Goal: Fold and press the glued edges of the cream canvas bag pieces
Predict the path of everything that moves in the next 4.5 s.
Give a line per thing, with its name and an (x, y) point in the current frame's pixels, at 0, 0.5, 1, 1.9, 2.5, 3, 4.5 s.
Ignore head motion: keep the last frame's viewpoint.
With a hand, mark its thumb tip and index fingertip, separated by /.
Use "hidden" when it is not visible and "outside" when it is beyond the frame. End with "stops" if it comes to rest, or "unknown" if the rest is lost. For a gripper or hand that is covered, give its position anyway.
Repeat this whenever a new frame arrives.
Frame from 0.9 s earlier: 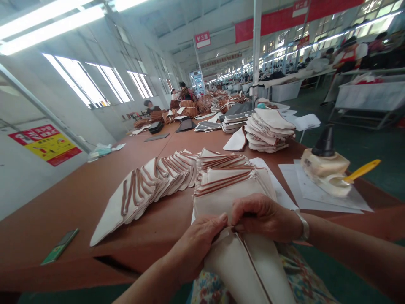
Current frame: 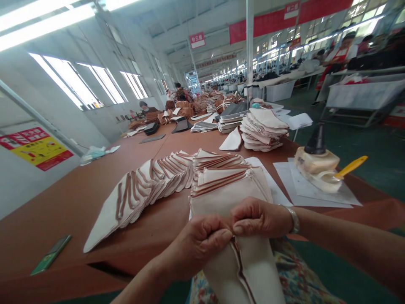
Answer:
cream canvas bag piece with brown trim: (242, 263) (245, 266) (247, 268) (222, 288) (229, 294) (234, 281) (250, 277)
left hand: (234, 233)/(224, 248) (225, 225)/(219, 245) (224, 247)/(231, 248) (249, 261)/(223, 260) (228, 281)/(222, 262) (242, 256)/(230, 246) (237, 237)/(239, 245)
right hand: (237, 232)/(247, 235) (239, 226)/(246, 233) (243, 236)/(246, 239) (253, 246)/(246, 234) (243, 260)/(235, 244) (241, 236)/(247, 243) (250, 237)/(250, 246)

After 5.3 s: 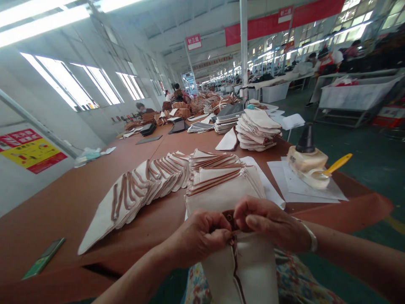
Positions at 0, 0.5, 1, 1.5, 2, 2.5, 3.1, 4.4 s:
cream canvas bag piece with brown trim: (239, 265) (240, 262) (253, 255) (252, 257) (253, 259) (251, 261) (248, 262) (253, 264)
left hand: (230, 238)/(227, 243) (233, 228)/(230, 237) (225, 223)/(229, 226) (226, 221)/(228, 228) (223, 223)/(229, 230) (230, 222)/(234, 223) (221, 211)/(224, 214) (233, 209)/(230, 227)
right hand: (245, 221)/(240, 225) (238, 222)/(249, 232) (236, 214)/(240, 227) (231, 213)/(240, 227) (237, 222)/(240, 231) (237, 219)/(241, 232) (239, 225)/(247, 239) (247, 232)/(249, 237)

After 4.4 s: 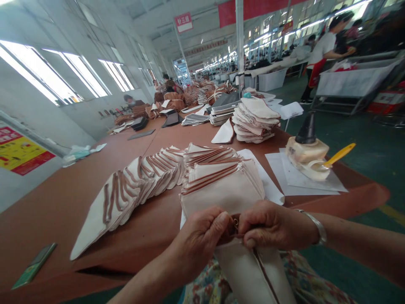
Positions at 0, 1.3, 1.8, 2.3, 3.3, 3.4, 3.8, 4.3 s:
cream canvas bag piece with brown trim: (253, 270) (216, 223) (206, 141) (220, 132) stops
cream canvas bag piece with brown trim: (221, 192) (221, 192) (221, 192) (221, 192) (225, 257) (219, 271) (207, 291) (215, 276)
left hand: (230, 217)/(228, 238) (318, 270)/(293, 244) unknown

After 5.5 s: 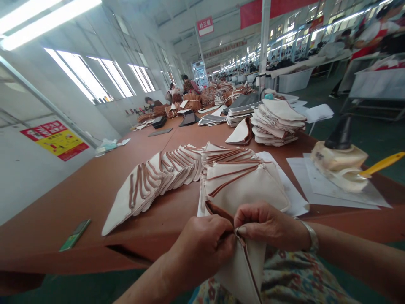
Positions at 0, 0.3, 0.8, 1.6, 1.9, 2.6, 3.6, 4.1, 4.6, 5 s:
cream canvas bag piece with brown trim: (242, 265) (243, 267) (243, 267) (233, 277) (235, 277) (237, 274) (242, 267) (257, 246) (231, 247) (244, 240)
left hand: (230, 236)/(232, 243) (227, 233)/(230, 241) (240, 236)/(237, 247) (240, 253)/(237, 258) (236, 255)/(237, 261) (243, 270)/(239, 251) (237, 246)/(240, 255) (221, 254)/(221, 246) (232, 210)/(219, 228) (253, 251)/(242, 238)
right hand: (238, 233)/(240, 237) (238, 237)/(241, 236) (244, 233)/(243, 235) (260, 230)/(250, 242) (253, 245)/(259, 257) (247, 248)/(254, 252) (253, 213)/(252, 237) (275, 190)/(274, 197) (236, 227)/(242, 214) (266, 210)/(256, 200)

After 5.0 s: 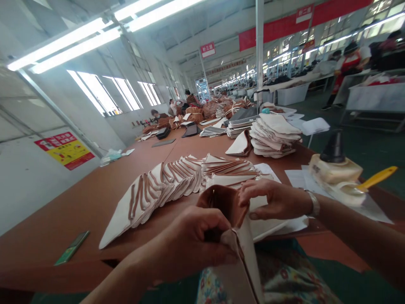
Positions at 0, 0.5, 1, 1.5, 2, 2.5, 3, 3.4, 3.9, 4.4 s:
cream canvas bag piece with brown trim: (238, 253) (251, 265) (247, 264) (250, 263) (252, 265) (252, 271) (254, 272) (258, 270) stops
left hand: (238, 260)/(230, 248) (253, 263)/(247, 254) (251, 245)/(239, 244) (239, 236)/(239, 242) (244, 231)/(241, 240) (241, 232)/(242, 243) (250, 244)/(243, 252) (248, 243)/(244, 251) (253, 245)/(245, 251) (247, 241)/(237, 257)
right hand: (254, 222)/(247, 213) (258, 246)/(249, 234) (243, 230)/(248, 237) (240, 218)/(250, 231) (244, 230)/(245, 231) (252, 238)/(250, 243) (257, 218)/(254, 230) (252, 228)/(259, 242) (254, 231)/(267, 246) (252, 239)/(262, 247)

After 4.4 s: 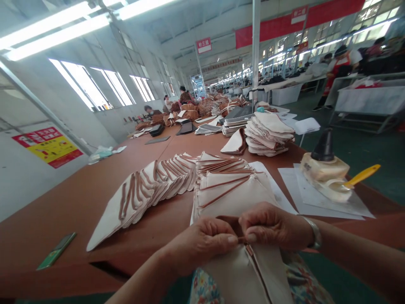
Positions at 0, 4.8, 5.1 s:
cream canvas bag piece with brown trim: (250, 270) (226, 130) (227, 142)
right hand: (247, 239)/(256, 247) (230, 135)/(230, 132) (235, 150)/(234, 149)

